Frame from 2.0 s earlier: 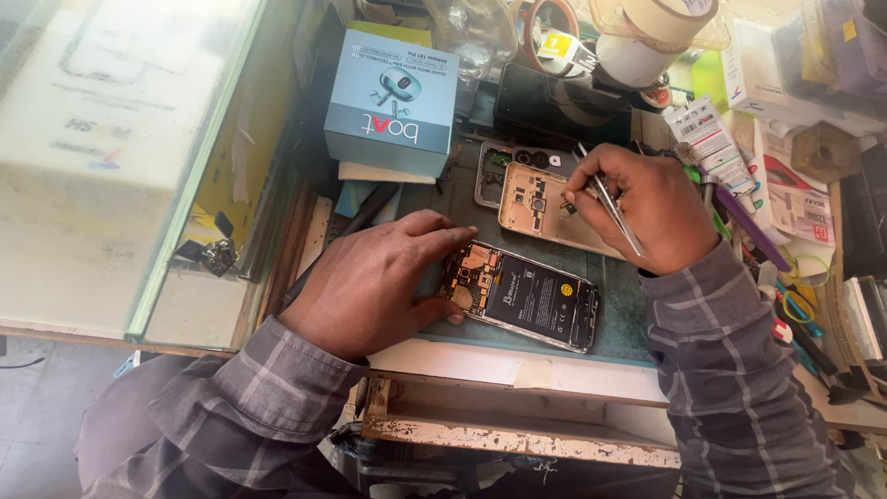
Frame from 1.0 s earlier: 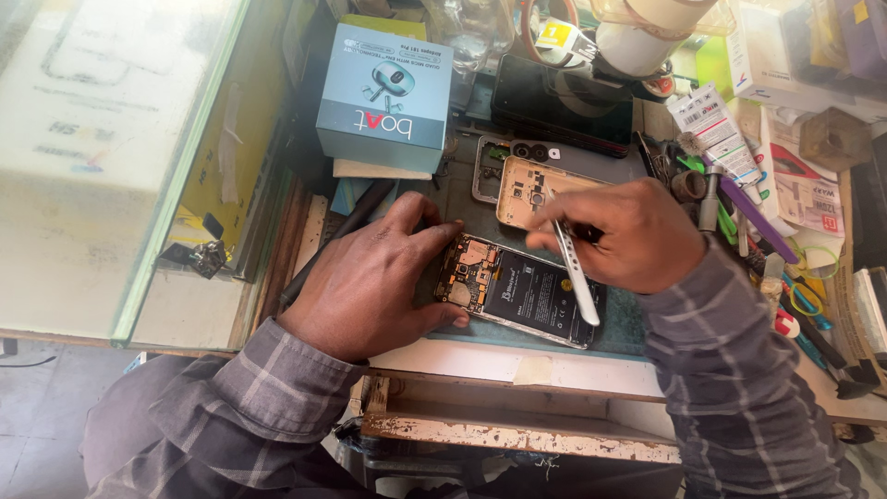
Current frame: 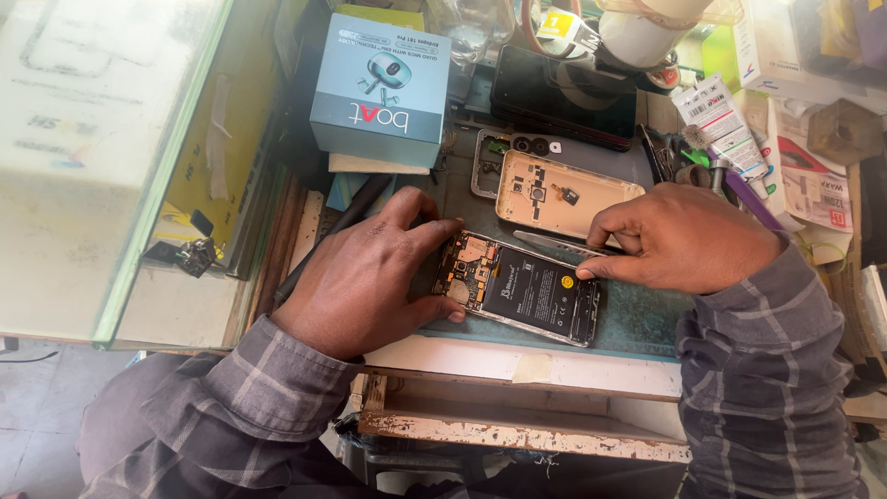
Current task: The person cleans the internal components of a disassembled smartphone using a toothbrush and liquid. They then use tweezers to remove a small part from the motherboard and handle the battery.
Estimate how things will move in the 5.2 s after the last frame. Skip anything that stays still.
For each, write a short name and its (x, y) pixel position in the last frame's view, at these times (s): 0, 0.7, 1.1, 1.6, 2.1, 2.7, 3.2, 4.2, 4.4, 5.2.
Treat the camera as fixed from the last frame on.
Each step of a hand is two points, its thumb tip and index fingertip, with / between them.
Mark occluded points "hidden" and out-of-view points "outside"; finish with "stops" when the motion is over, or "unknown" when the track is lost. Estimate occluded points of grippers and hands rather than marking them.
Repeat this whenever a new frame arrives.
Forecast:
opened smartphone body: (520, 288) (523, 289) (523, 289) (517, 290) (522, 294) (510, 285) (538, 289) (515, 309) (516, 312) (518, 305)
clear spray bottle: hidden hidden hidden hidden hidden outside outside (584, 441) (540, 441) (775, 383)
black phone battery: (532, 291) (532, 291) (532, 291) (532, 291) (532, 291) (526, 289) (560, 296) (539, 310) stops
left hand: (456, 318)/(456, 222) (457, 318)/(454, 226) (456, 318)/(453, 227) (451, 325)/(450, 224) (465, 332)/(458, 222) (468, 322)/(463, 210) (483, 322)/(496, 206) (480, 358)/(479, 236) (487, 359)/(483, 237) (463, 353)/(458, 236)
right hand: (578, 278)/(595, 257) (578, 277)/(600, 264) (581, 274)/(606, 260) (588, 266)/(592, 257) (602, 228)/(610, 226) outside outside (564, 447)/(673, 298) (501, 434)/(572, 315) (737, 375)/outside

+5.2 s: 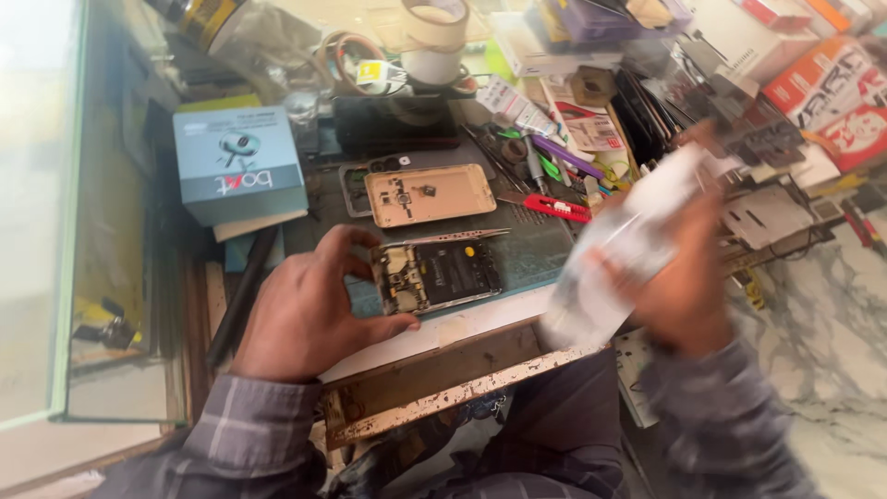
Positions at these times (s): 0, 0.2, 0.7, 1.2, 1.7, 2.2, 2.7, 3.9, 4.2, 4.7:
clear spray bottle: (624, 252) (760, 118) (786, 96) (767, 110) hidden hidden hidden hidden hidden hidden
purple toothbrush: (565, 155) (565, 155) (565, 155) (556, 145) (599, 96) (448, 239) (437, 257) (415, 252) (416, 234) (416, 228)
left hand: (412, 329)/(371, 243) (404, 327)/(364, 248) (400, 329)/(366, 251) (398, 329)/(362, 259) (393, 332)/(358, 266) (387, 318)/(373, 237) (386, 294)/(382, 238) (382, 310)/(372, 245) stops
right hand: (598, 257)/(671, 169) (765, 106)/(856, 52) (796, 52)/(869, 19) (562, 157)/(571, 141) (611, 123)/(625, 108) (459, 241)/(456, 224) (454, 264)/(460, 237) (429, 254)/(440, 231) (425, 241)/(434, 225) (422, 234)/(438, 218)

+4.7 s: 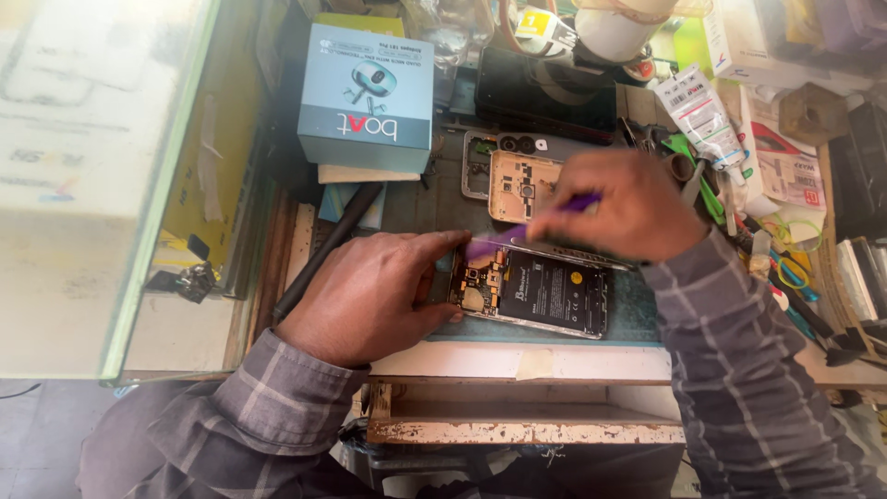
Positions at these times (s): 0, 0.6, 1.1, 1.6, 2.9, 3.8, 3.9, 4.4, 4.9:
purple toothbrush: (531, 226) (545, 200) (541, 224) (517, 263) (582, 233) (572, 122) (567, 129) (561, 202) (553, 211)
black phone battery: (543, 291) (543, 291) (543, 291) (543, 291) (559, 283) (574, 188) (573, 189) (561, 180) (561, 170)
left hand: (456, 315)/(467, 231) (478, 320)/(488, 257) (473, 327)/(485, 257) (478, 326)/(500, 253) (510, 345)/(514, 280) (492, 313)/(475, 288) (479, 304)/(460, 274) (465, 306)/(440, 271) (457, 315)/(424, 276)
right hand: (531, 232)/(557, 216) (537, 227)/(557, 207) (530, 255)/(541, 231) (514, 275)/(515, 248) (564, 248)/(558, 219) (565, 152)/(564, 139) (559, 156)/(563, 141) (559, 237)/(551, 191) (575, 208)/(551, 196)

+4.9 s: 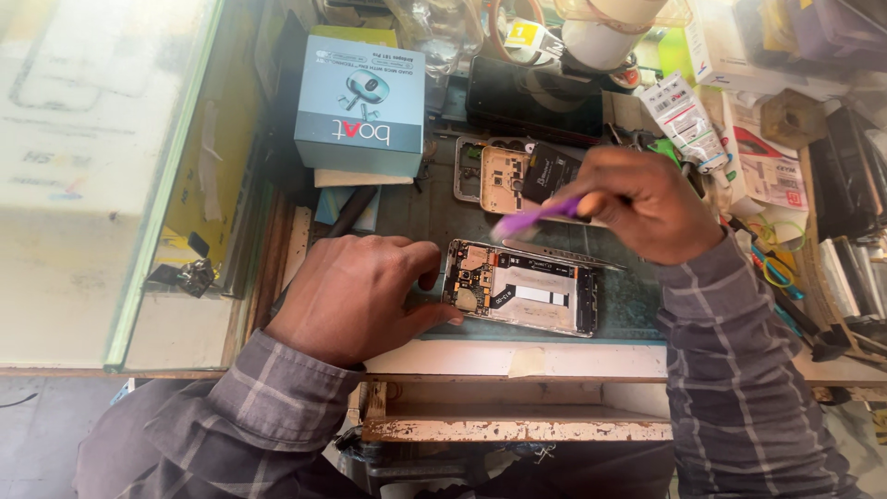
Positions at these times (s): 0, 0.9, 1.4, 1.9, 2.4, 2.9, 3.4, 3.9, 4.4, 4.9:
purple toothbrush: (546, 213) (530, 252) (532, 250) (526, 252) (537, 237) (535, 235) (530, 236) stops
left hand: (453, 317)/(421, 279) (459, 308)/(456, 238) (460, 308)/(458, 238) (460, 309)/(458, 239) (457, 306)/(454, 240) (458, 308)/(456, 242) (461, 310)/(457, 243) (460, 309)/(453, 247) (458, 320)/(456, 238) (456, 319)/(457, 240)
right hand: (568, 212)/(546, 201) (545, 253)/(556, 240) (550, 246)/(560, 235) (540, 252)/(551, 242) (549, 235)/(558, 234) (547, 228)/(556, 228) (541, 236)/(560, 227) (539, 231)/(551, 226) (534, 232)/(550, 225) (534, 243)/(548, 230)

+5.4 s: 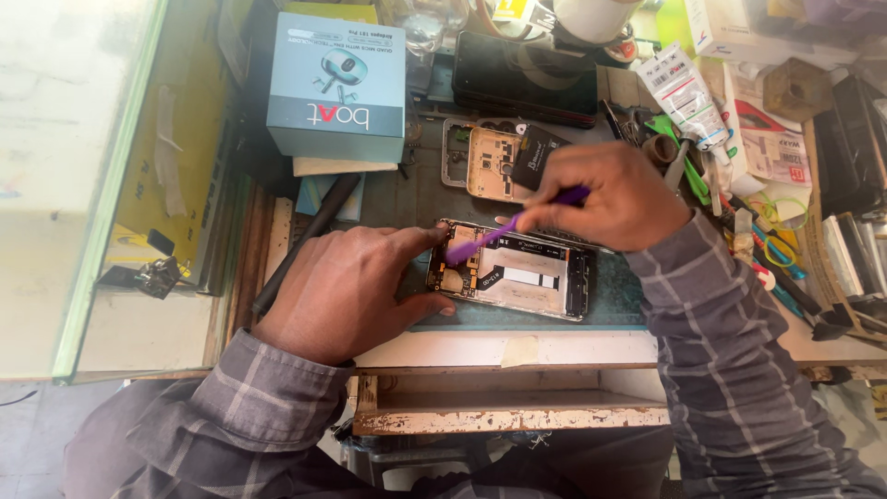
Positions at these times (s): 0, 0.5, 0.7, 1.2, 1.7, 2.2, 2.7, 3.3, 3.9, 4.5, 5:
purple toothbrush: (513, 226) (513, 227) (521, 239) (529, 230) (523, 248) (524, 252) (524, 252) (507, 240) (498, 238) (512, 212) (515, 204)
left hand: (446, 310)/(443, 231) (447, 310)/(442, 231) (447, 308)/(444, 226) (444, 310)/(441, 230) (447, 309)/(444, 225) (445, 308)/(444, 225) (445, 307)/(444, 226) (445, 316)/(444, 225) (442, 311)/(442, 229) (441, 300)/(438, 226) (439, 291)/(426, 235)
right hand: (524, 229)/(542, 216) (526, 230)/(542, 220) (531, 239)/(546, 229) (538, 230)/(552, 220) (537, 246)/(550, 232) (538, 251)/(551, 234) (536, 251)/(546, 237) (521, 244)/(531, 224) (512, 233)/(518, 227) (519, 213)/(526, 203) (524, 205)/(536, 198)

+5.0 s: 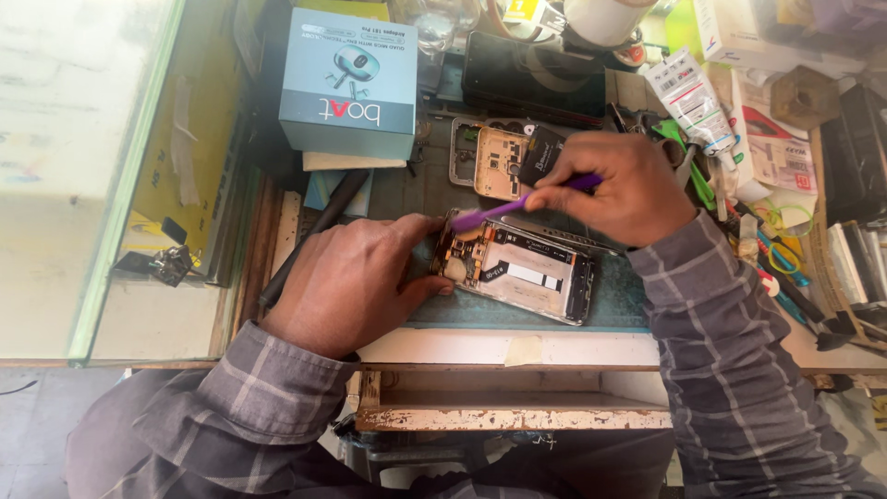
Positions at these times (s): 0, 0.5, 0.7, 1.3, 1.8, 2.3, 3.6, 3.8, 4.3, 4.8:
purple toothbrush: (523, 204) (521, 229) (526, 208) (526, 237) (531, 240) (536, 245) (538, 227) (552, 209) (554, 198) (536, 230)
right hand: (531, 204)/(544, 198) (531, 231)/(545, 218) (539, 205)/(552, 201) (537, 235)/(552, 229) (548, 240)/(558, 228) (557, 243)/(564, 231) (550, 225)/(562, 220) (561, 207)/(572, 204) (567, 193)/(581, 189) (548, 228)/(562, 222)

